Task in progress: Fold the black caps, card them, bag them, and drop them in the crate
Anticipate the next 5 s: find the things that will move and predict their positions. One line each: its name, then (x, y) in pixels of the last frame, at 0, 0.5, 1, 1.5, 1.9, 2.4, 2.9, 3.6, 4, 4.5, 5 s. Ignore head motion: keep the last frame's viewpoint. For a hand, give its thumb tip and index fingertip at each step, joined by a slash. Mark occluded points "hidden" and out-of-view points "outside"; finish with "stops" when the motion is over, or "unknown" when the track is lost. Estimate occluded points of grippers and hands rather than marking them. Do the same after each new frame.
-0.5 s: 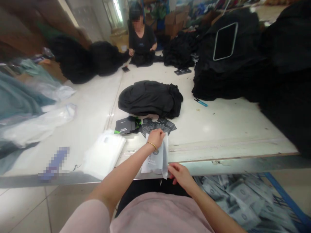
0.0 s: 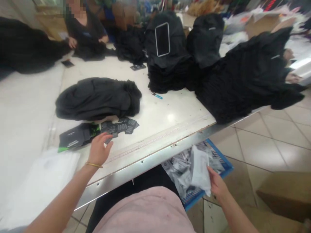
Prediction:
black cap: (99, 96) (99, 96) (98, 95) (104, 115) (135, 160) (134, 159) (136, 158) (146, 143) (147, 140) (149, 144) (127, 158)
left hand: (113, 140)/(113, 136) (80, 117)/(80, 107) (74, 115)/(75, 111) (80, 139)/(84, 138) (107, 165)/(109, 165) (105, 176)/(105, 175) (136, 147)/(139, 146) (138, 153)/(138, 152) (138, 148)/(143, 141) (142, 138)/(137, 139) (127, 154)/(131, 151)
right hand: (201, 166)/(199, 165) (166, 145)/(163, 148) (124, 106)/(123, 105) (154, 121)/(153, 117) (163, 134)/(163, 130) (151, 142)/(147, 134) (140, 175)/(130, 172) (152, 149)/(151, 148) (151, 161)/(150, 149) (153, 143)/(154, 142) (148, 150)/(143, 156)

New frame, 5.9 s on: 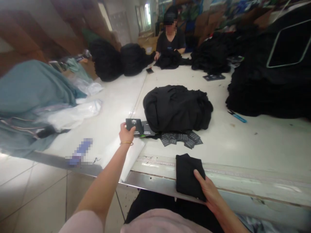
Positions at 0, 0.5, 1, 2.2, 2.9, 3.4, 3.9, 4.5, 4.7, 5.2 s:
black cap: (190, 177) (198, 174) (189, 174) hidden hidden hidden hidden hidden hidden hidden
black and green header card: (134, 127) (192, 179) (191, 179) hidden hidden hidden hidden hidden hidden hidden
frosted plastic bag: hidden hidden hidden (161, 160) (167, 162) (174, 169) (176, 171) (171, 176) (167, 189) (163, 196)
left hand: (138, 129)/(131, 125) (171, 146)/(169, 139) (186, 174)/(191, 164) (167, 172)/(169, 166) (174, 186)/(177, 163) (193, 203)/(201, 187) (183, 178)/(183, 163) (183, 151)/(182, 152) (179, 143)/(179, 144) (184, 182)/(182, 181)
right hand: (191, 169)/(188, 169) (200, 175)/(200, 168) (195, 171)/(190, 166) unknown

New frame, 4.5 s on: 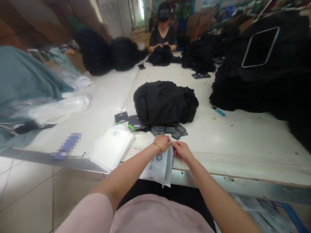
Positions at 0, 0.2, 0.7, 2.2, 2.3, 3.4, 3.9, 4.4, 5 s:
frosted plastic bag: (159, 164) (154, 175) (151, 182) hidden hidden hidden hidden hidden hidden
black cap: hidden hidden (167, 101) (167, 101) (167, 101) (185, 127) (192, 125) (180, 155) (180, 156)
left hand: (171, 142)/(170, 143) (167, 134)/(167, 136) (170, 168)/(168, 168) (152, 123)/(155, 117) (151, 120)/(153, 117) (176, 152)/(175, 144) (164, 120)/(165, 119) (153, 172)/(155, 165) (148, 166)/(150, 163)
right hand: (172, 142)/(173, 148) (167, 176)/(171, 183) (165, 185)/(164, 187) unknown

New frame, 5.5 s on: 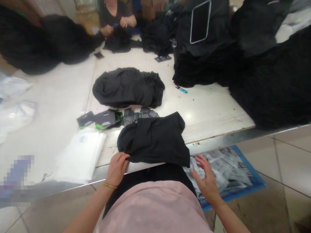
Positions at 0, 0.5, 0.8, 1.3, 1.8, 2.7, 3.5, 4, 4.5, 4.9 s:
black cap: (155, 140) (159, 141) (159, 144) (159, 147) (156, 145) (165, 140) (164, 142) (153, 150) (146, 154) (153, 151)
left hand: (127, 159)/(129, 157) (131, 162)/(133, 159) (129, 163)/(131, 158) (122, 160)/(124, 158) (124, 146)/(123, 144) (147, 144)/(150, 145) (157, 133)/(155, 135) (154, 143)/(146, 138) (143, 147)/(137, 137) (88, 119)/(75, 119)
right hand: (192, 166)/(192, 158) (202, 162)/(203, 160) (199, 172)/(205, 162) (205, 147)/(204, 144) (176, 147)/(173, 136) (169, 148)/(165, 146) (171, 141)/(167, 143) (160, 151)/(158, 150) (147, 147)/(146, 144) (149, 145)/(152, 143)

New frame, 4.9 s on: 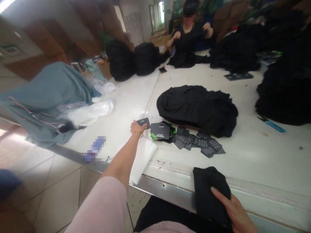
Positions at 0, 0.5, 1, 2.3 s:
black and green header card: (143, 124) (135, 117) (154, 125) (208, 193)
left hand: (146, 125)/(137, 121) (137, 121)/(134, 121) (155, 130)/(153, 131) (206, 193)/(209, 175)

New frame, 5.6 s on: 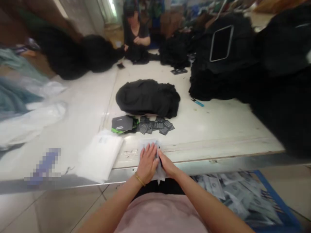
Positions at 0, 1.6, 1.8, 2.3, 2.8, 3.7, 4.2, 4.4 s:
frosted plastic bag: (153, 161) (260, 203) hidden hidden hidden hidden hidden hidden
black cap: (148, 96) (148, 96) (148, 96) (148, 95) (161, 141) (162, 159) (177, 152) (178, 152)
left hand: (157, 159)/(158, 146) (142, 131)/(142, 124) (135, 118)/(134, 106) (125, 107)/(126, 105) (138, 159)/(134, 160) (144, 153)/(146, 154) (161, 154)/(160, 155) (165, 157)/(166, 144)

